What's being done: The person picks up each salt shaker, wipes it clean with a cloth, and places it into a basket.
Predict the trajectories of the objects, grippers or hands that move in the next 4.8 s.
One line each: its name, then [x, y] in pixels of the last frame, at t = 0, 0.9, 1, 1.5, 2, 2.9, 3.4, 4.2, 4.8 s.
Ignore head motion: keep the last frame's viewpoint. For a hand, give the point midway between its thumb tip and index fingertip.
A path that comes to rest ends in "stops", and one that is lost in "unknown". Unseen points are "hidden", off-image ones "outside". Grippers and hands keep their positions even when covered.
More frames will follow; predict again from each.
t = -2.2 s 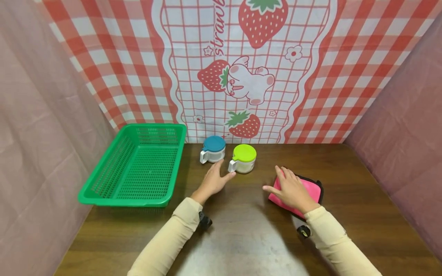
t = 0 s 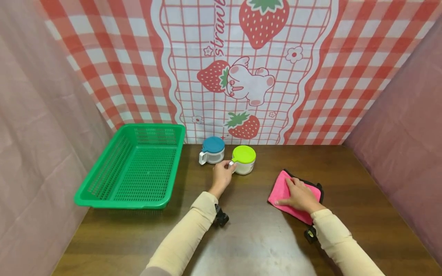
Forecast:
salt shaker with lime green lid: [244, 159] [244, 160] [244, 160] [244, 160] [245, 162] [246, 168] stops
pink cloth with black trim: [295, 197] [300, 201] [301, 201] [296, 201] [290, 200] [283, 200] [278, 201] [266, 201] [259, 201]
left hand: [239, 162] [238, 162] [238, 162] [238, 162] [239, 165] [241, 172] [242, 177] stops
right hand: [284, 190] [289, 190] [290, 189] [289, 182] [286, 181] [282, 181] [277, 183] [266, 184] [258, 184]

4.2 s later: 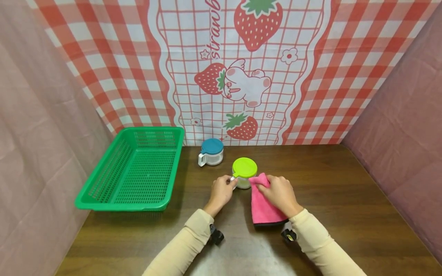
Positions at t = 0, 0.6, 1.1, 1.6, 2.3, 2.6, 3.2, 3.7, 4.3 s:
pink cloth with black trim: [264, 201] [257, 201] [253, 203] [252, 205] [253, 201] [251, 203] [252, 205] [261, 202] [268, 199]
right hand: [265, 184] [257, 184] [253, 186] [252, 189] [255, 184] [252, 187] [252, 189] [257, 183] [262, 179]

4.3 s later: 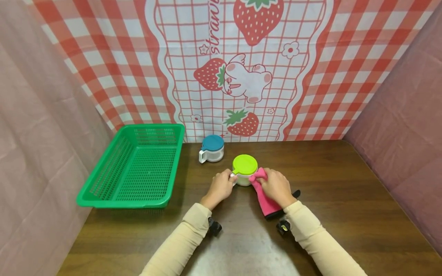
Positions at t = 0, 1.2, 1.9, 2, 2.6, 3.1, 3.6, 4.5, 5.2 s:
pink cloth with black trim: [269, 195] [273, 197] [257, 205] [256, 206] [255, 207] [266, 203] [273, 198] [263, 200] [268, 201]
right hand: [264, 176] [265, 175] [255, 187] [253, 188] [254, 189] [263, 184] [268, 180] [263, 181] [264, 182]

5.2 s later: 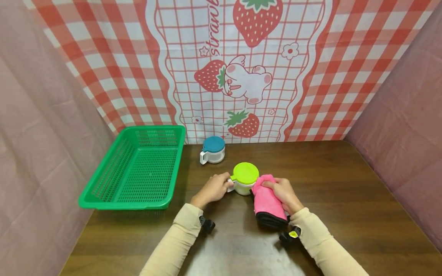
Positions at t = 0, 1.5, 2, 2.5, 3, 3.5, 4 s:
salt shaker with lime green lid: [245, 178] [246, 181] [245, 182] [244, 187] [244, 190] stops
pink cloth with black trim: [269, 202] [268, 207] [272, 204] [275, 200] [276, 196] [273, 187] [264, 178]
right hand: [265, 183] [266, 187] [268, 184] [267, 181] [263, 178] [260, 174] [250, 168]

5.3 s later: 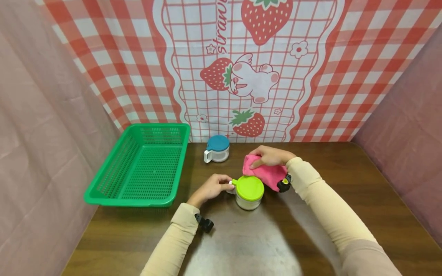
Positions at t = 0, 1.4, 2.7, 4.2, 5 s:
pink cloth with black trim: [266, 172] [263, 175] [267, 181] [284, 202] [290, 221]
right hand: [251, 165] [248, 168] [253, 174] [272, 186] [275, 204]

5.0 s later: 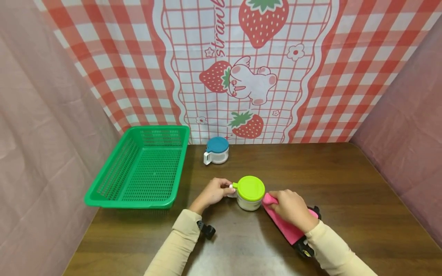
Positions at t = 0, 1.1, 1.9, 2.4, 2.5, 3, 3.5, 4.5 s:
pink cloth with black trim: [289, 221] [298, 201] [288, 187] [283, 177] [282, 177] [278, 179] [271, 176] [267, 169]
right hand: [274, 204] [283, 184] [270, 174] [260, 177] [259, 178] [254, 183] [247, 183] [244, 170]

